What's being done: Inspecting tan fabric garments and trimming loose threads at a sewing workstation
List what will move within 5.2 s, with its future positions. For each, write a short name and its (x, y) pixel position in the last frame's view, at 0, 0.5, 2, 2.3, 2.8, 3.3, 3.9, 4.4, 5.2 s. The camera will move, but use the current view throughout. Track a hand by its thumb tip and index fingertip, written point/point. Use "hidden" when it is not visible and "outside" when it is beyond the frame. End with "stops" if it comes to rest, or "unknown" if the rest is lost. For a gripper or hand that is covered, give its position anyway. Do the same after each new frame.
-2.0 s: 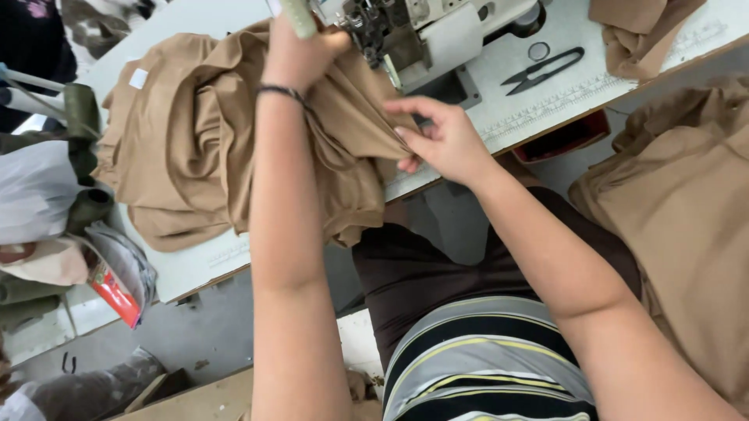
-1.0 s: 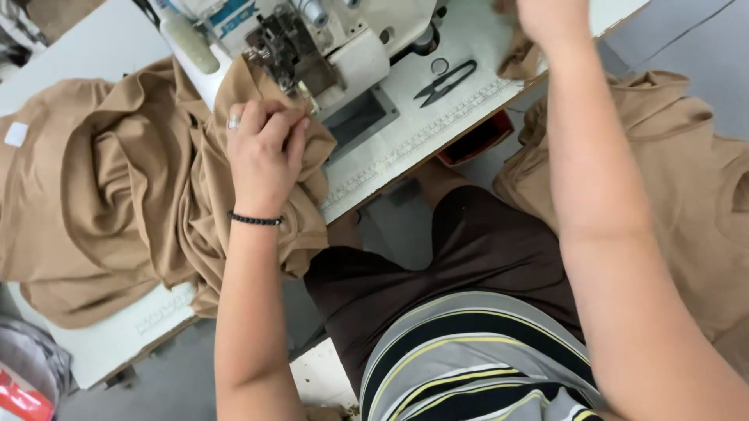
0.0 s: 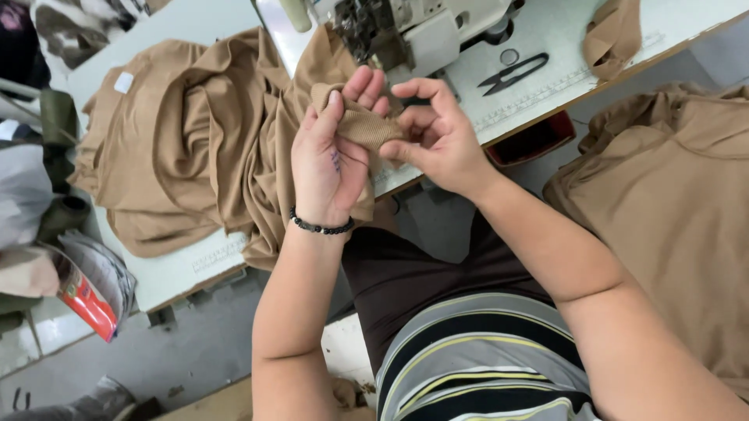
tan fabric garment: (298, 146) (298, 146) (325, 148) (326, 153) (326, 150) (322, 139) (322, 142) (326, 169) (328, 188)
tan ribbed fabric band: (365, 123) (386, 200) (354, 65) (352, 74) (351, 77) (349, 81) (347, 83) (367, 112) (358, 118)
left hand: (335, 99)/(351, 90) (394, 185)/(394, 148) (360, 112)/(360, 129) (357, 118)/(361, 136) (363, 132)/(370, 134) (365, 137)/(366, 141) (366, 137)/(363, 141) (364, 137)/(344, 126) (333, 125)/(335, 134)
right hand: (386, 156)/(400, 93) (399, 178)/(382, 144) (382, 126)/(401, 100) (382, 137)/(397, 117) (386, 140)/(400, 122) (387, 144)/(406, 134) (382, 145)/(408, 137) (386, 138)/(404, 135) (391, 129)/(376, 130)

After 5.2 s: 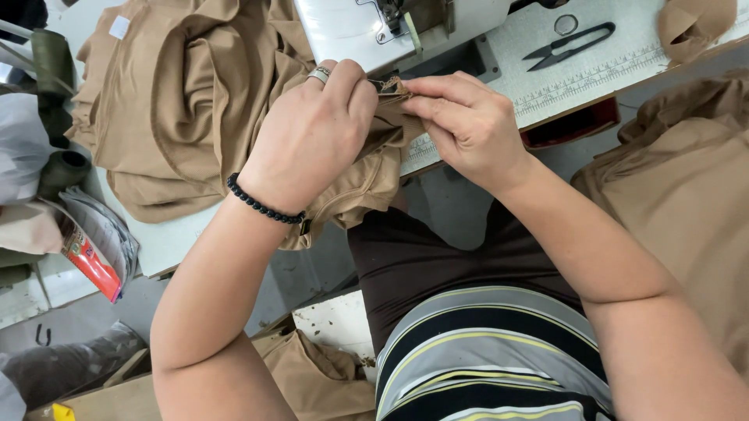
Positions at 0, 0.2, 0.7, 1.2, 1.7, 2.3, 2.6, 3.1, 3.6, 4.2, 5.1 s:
tan fabric garment: (342, 170) (344, 169) (351, 164) (344, 131) (336, 106) (324, 115) (323, 117) (335, 130) (338, 137) (339, 153) (341, 143)
tan ribbed fabric band: (386, 94) (392, 91) (400, 105) (390, 110) (385, 128) (376, 136) (368, 134) (368, 120) (374, 115) (373, 118) (378, 50)
left hand: (353, 95)/(354, 106) (360, 89)/(360, 98) (392, 102)/(403, 106) (394, 122)/(397, 124) (379, 134)/(384, 141) (375, 135)/(373, 126) (381, 131)/(377, 123) (383, 118)/(382, 114) (391, 116)/(387, 112) (401, 123)/(396, 123) (353, 37)/(356, 39)
right hand: (419, 104)/(402, 104) (420, 102)/(407, 102) (416, 110)/(433, 74) (413, 112)/(448, 85) (412, 133)/(452, 115) (406, 141)/(451, 127) (410, 137)/(447, 119) (411, 133)/(400, 124) (397, 126)/(417, 115) (405, 116)/(434, 53) (398, 46)/(435, 23)

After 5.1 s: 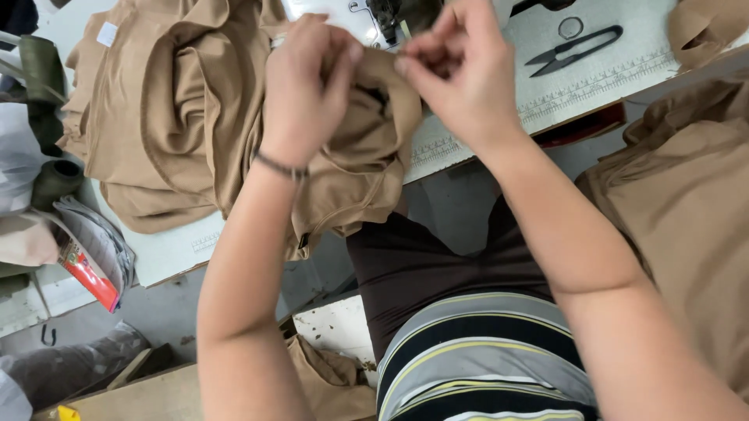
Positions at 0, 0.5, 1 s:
left hand: (350, 55)/(353, 57) (344, 37)/(352, 37) (331, 36)/(337, 34)
right hand: (397, 64)/(436, 41) (389, 55)/(423, 23) (379, 66)/(411, 44)

